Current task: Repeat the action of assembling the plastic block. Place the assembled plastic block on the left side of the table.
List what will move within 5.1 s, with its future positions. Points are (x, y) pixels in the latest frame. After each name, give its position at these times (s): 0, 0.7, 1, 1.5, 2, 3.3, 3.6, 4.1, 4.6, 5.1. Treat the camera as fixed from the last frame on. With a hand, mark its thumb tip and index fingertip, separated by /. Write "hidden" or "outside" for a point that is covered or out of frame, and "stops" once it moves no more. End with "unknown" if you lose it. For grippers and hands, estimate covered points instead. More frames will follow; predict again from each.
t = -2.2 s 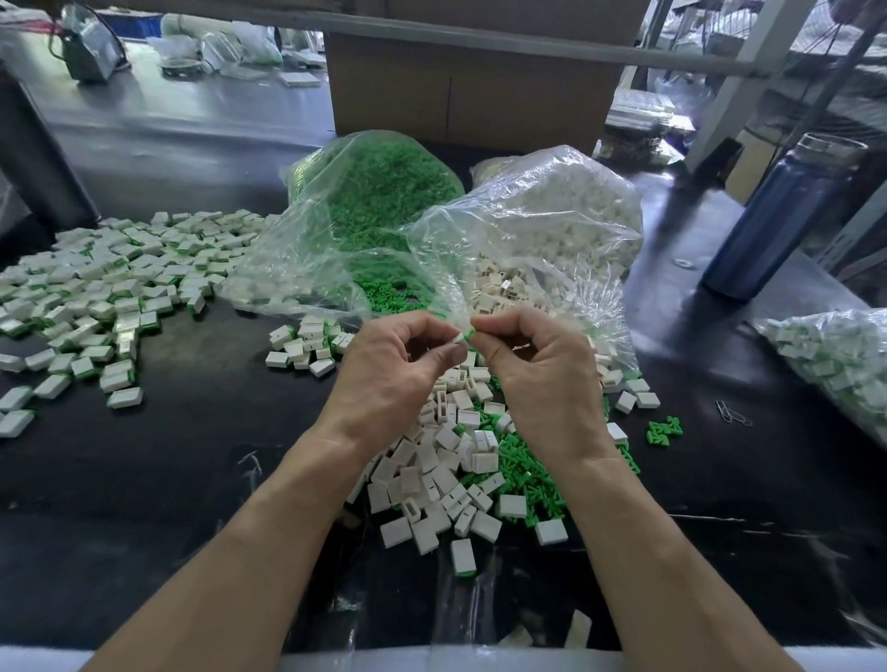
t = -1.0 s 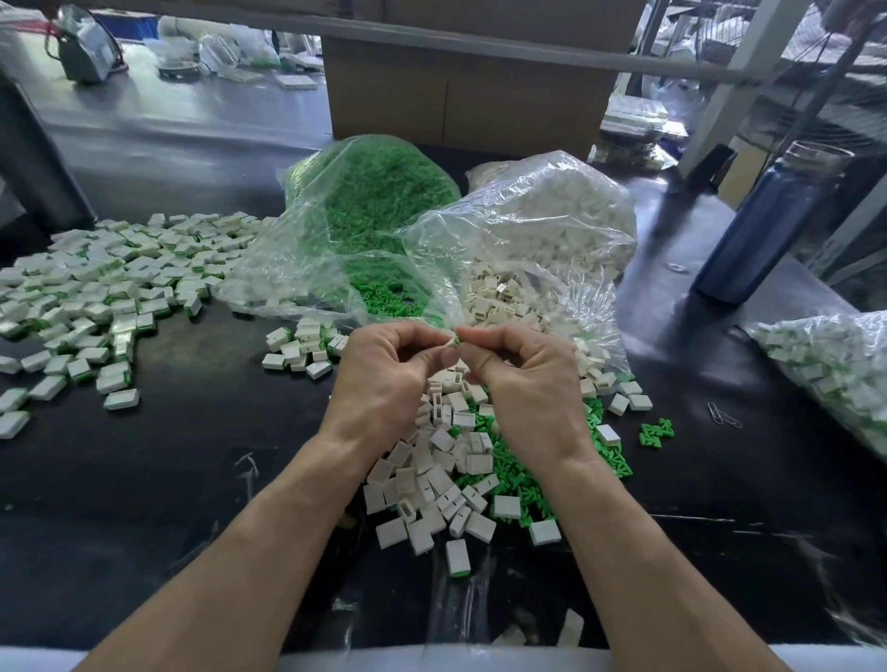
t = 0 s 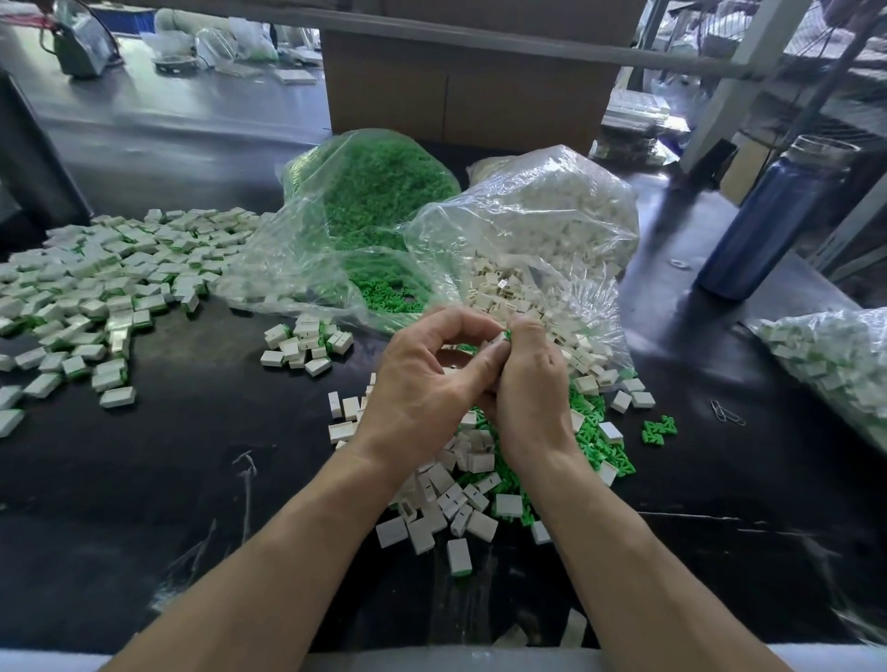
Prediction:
white plastic block: (499, 338) (490, 335) (494, 332) (457, 326) hidden (331, 330) stops
small green plastic clip: (506, 335) (496, 333) (501, 329) (463, 324) hidden hidden hidden hidden hidden hidden
white plastic block: hidden hidden hidden hidden hidden hidden hidden (428, 324) (435, 304) (435, 307)
left hand: (501, 348)/(502, 344) (495, 344)/(499, 340) (495, 342)/(497, 337) (468, 334)/(468, 322) (407, 334)/(415, 335) (421, 348)/(424, 347) (428, 342)/(431, 343) (433, 327)/(437, 307) (430, 309)/(443, 314) (430, 311)/(440, 310)
right hand: (517, 309)/(459, 330) (506, 316)/(451, 315) (515, 303)/(456, 326) (473, 321)/(469, 326) (479, 334)/(480, 349) (487, 371)/(494, 352) (491, 365)/(494, 358) (489, 363)/(495, 348) (484, 363)/(487, 356) (484, 330)/(483, 330)

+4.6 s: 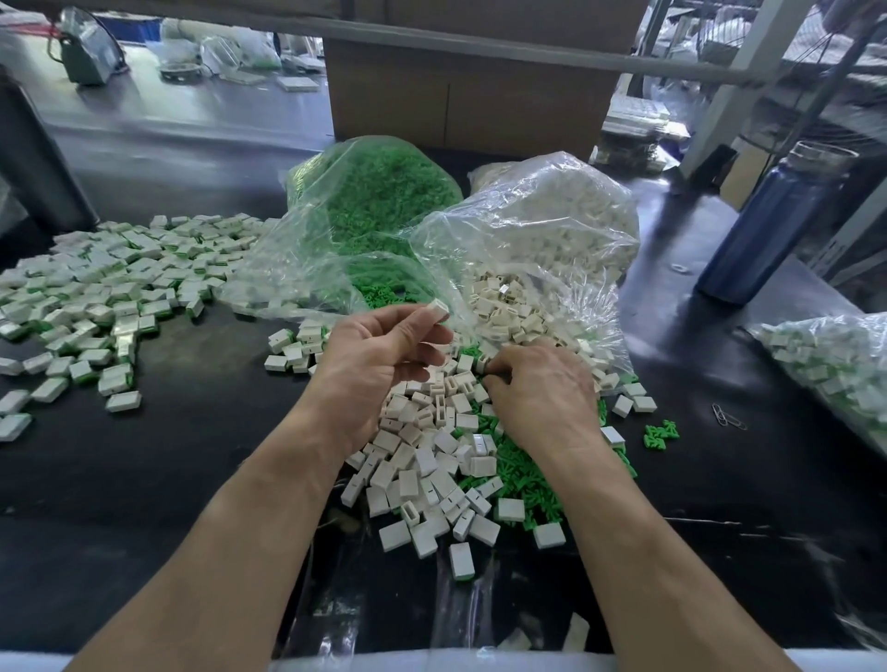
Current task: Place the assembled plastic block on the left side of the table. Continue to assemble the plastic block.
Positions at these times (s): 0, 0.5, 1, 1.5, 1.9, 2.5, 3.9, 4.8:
white plastic block: (438, 309) (437, 312) (455, 328) (458, 330) (460, 339) (457, 327) (451, 332) (453, 336)
small green plastic clip: hidden hidden (478, 324) (474, 330) (469, 339) (466, 323) (457, 332) (460, 333)
left hand: (433, 314)/(445, 319) (433, 316)/(443, 315) (452, 335)/(458, 323) (451, 335)/(461, 331) (454, 341)/(462, 342) (457, 335)/(453, 331) (447, 341)/(454, 340) (452, 336)/(458, 334)
right hand: (486, 368)/(488, 360) (486, 335)/(485, 335) (487, 331)/(484, 318) (481, 334)/(472, 321) (481, 344)/(466, 328) (480, 328)/(474, 313) (462, 330)/(461, 316) (473, 337)/(459, 322)

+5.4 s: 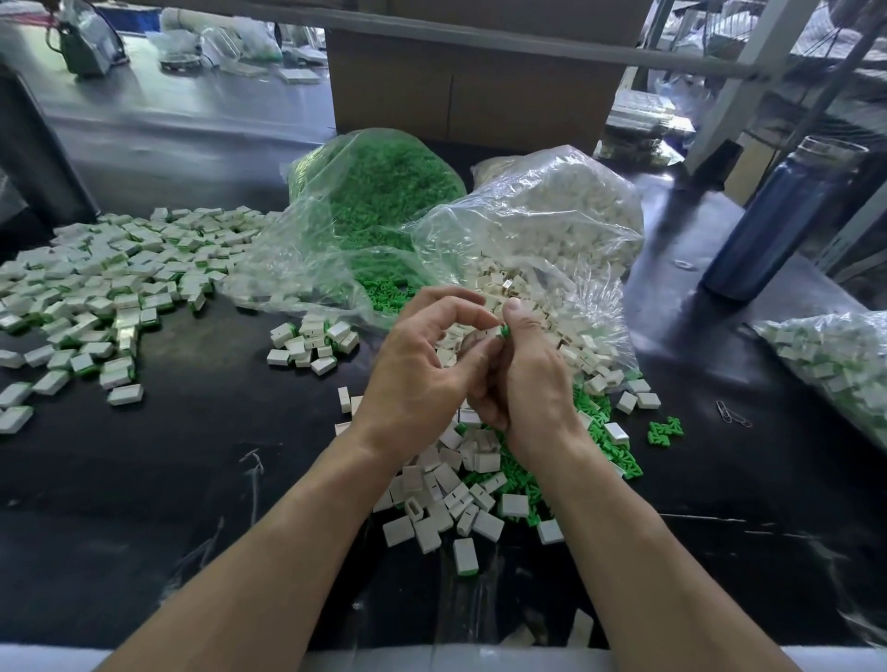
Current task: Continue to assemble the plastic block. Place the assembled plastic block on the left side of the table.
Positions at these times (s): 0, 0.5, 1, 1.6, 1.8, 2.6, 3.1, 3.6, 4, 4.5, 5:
left hand: (496, 342)/(496, 329) (506, 341)/(507, 338) (504, 340)/(505, 336) (505, 339)/(506, 333) (503, 342)/(504, 333) (432, 340)/(435, 337) (331, 326)/(334, 303) (395, 368)/(388, 358) (392, 364)/(396, 368) (415, 373)/(403, 371) (439, 324)/(434, 310)
right hand: (514, 298)/(462, 356) (517, 306)/(461, 305) (515, 310)/(459, 313) (517, 310)/(459, 315) (524, 295)/(463, 320) (485, 329)/(479, 337) (500, 334)/(493, 339) (503, 366)/(497, 363) (487, 367)/(482, 355) (488, 354)/(490, 351) (484, 330)/(483, 321)

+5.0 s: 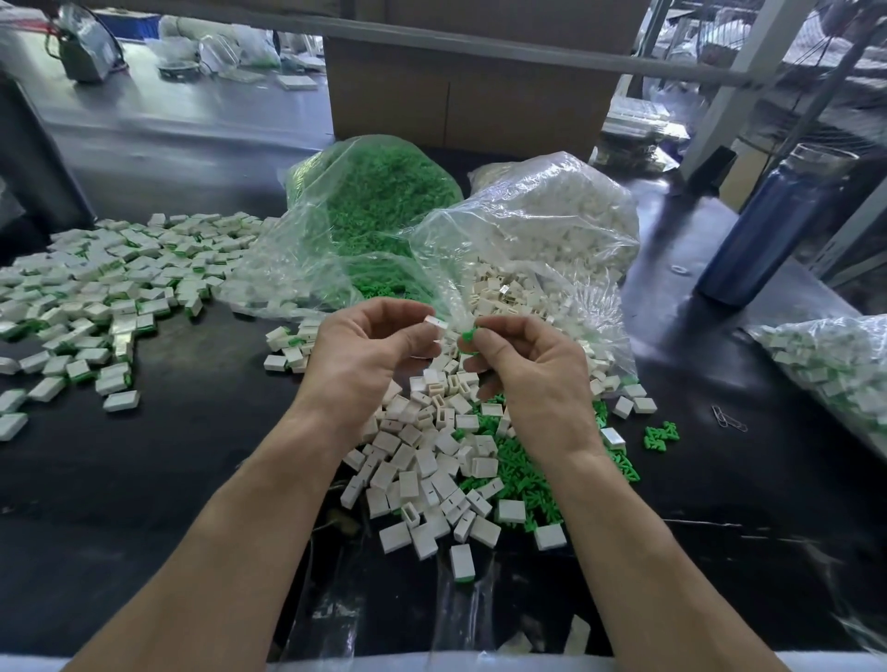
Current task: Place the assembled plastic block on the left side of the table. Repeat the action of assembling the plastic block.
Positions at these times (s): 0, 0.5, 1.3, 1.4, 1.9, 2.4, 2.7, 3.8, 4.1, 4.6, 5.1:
white plastic block: (437, 323) (449, 333) (457, 318) (457, 320) (460, 334) (458, 342) (456, 343) (454, 339) (472, 339) (494, 340) (494, 339)
small green plastic clip: (467, 335) (471, 322) (464, 332) (463, 332) (468, 331) (465, 342) (462, 346) (459, 340) (480, 338) (502, 338) (499, 336)
left hand: (436, 329)/(430, 316) (448, 331)/(445, 319) (455, 339)/(458, 309) (456, 339)/(459, 309) (460, 335)/(459, 333) (457, 347)/(458, 345) (454, 354)/(456, 355) (449, 348)/(453, 355) (470, 341)/(471, 341) (499, 346)/(499, 344) (496, 344)/(496, 342)
right hand: (480, 336)/(480, 326) (484, 327)/(480, 320) (480, 329)/(475, 327) (477, 331)/(473, 330) (480, 329)/(478, 329) (472, 340)/(471, 336) (470, 349)/(467, 346) (467, 349)/(459, 343) (513, 307)/(464, 346) (505, 304)/(448, 322) (509, 318)/(451, 315)

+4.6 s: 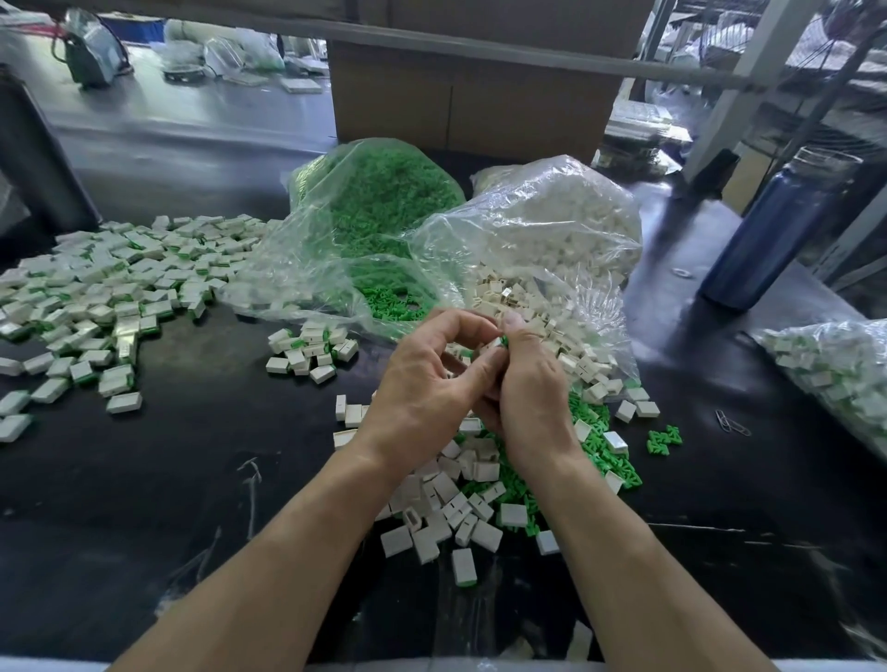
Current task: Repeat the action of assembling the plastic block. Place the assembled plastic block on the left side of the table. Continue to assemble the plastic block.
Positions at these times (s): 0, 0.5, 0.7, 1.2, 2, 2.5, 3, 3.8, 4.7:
left hand: (501, 349)/(501, 348) (498, 347)/(499, 345) (498, 349)/(495, 345) (500, 348)/(500, 344) (366, 336)/(374, 329) (349, 333)/(358, 326) (420, 349)/(429, 337) (439, 396)/(427, 364) (409, 384)/(422, 379)
right hand: (508, 308)/(450, 325) (511, 321)/(453, 318) (508, 323)/(452, 320) (515, 311)/(458, 318) (483, 339)/(480, 362) (493, 345)/(484, 344) (495, 351)/(487, 342) (503, 399)/(501, 380) (492, 373)/(495, 361)

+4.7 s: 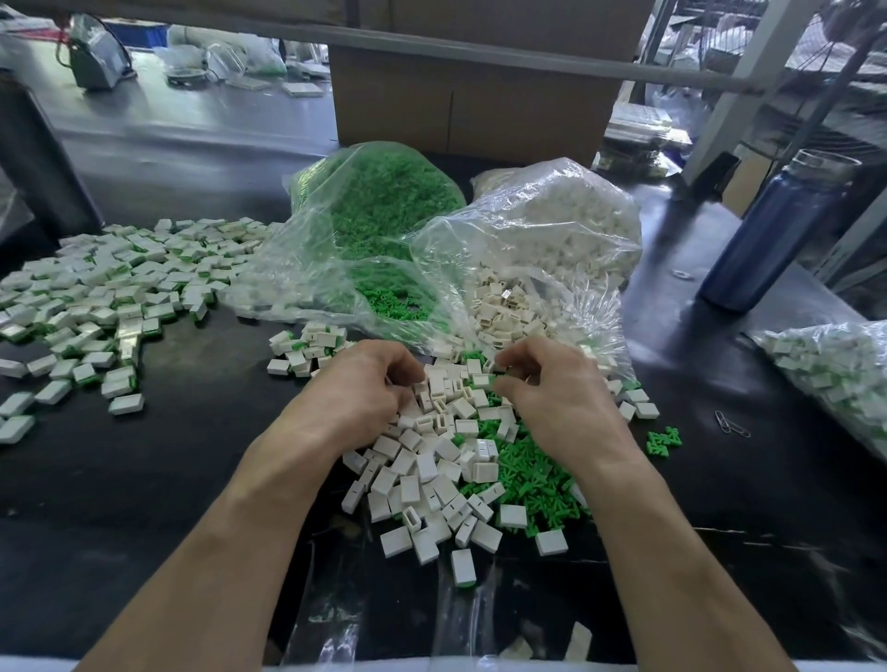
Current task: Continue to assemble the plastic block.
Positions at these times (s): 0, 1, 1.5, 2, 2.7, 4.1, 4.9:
white plastic block: hidden (460, 336) (458, 331) (460, 337) (464, 338) (463, 345) (458, 355)
small green plastic clip: hidden (474, 330) (477, 324) (471, 342) (478, 334) (471, 341) (464, 360)
left hand: (410, 386)/(422, 381) (455, 351)/(466, 324) (457, 340)/(456, 326) (456, 342)/(456, 336) (466, 347)/(460, 336) (462, 353)/(466, 352) (448, 372)/(462, 366)
right hand: (492, 375)/(494, 362) (483, 337)/(479, 328) (487, 334)/(484, 316) (481, 347)/(472, 335) (488, 335)/(488, 329) (476, 346)/(477, 336) (468, 368)/(466, 371)

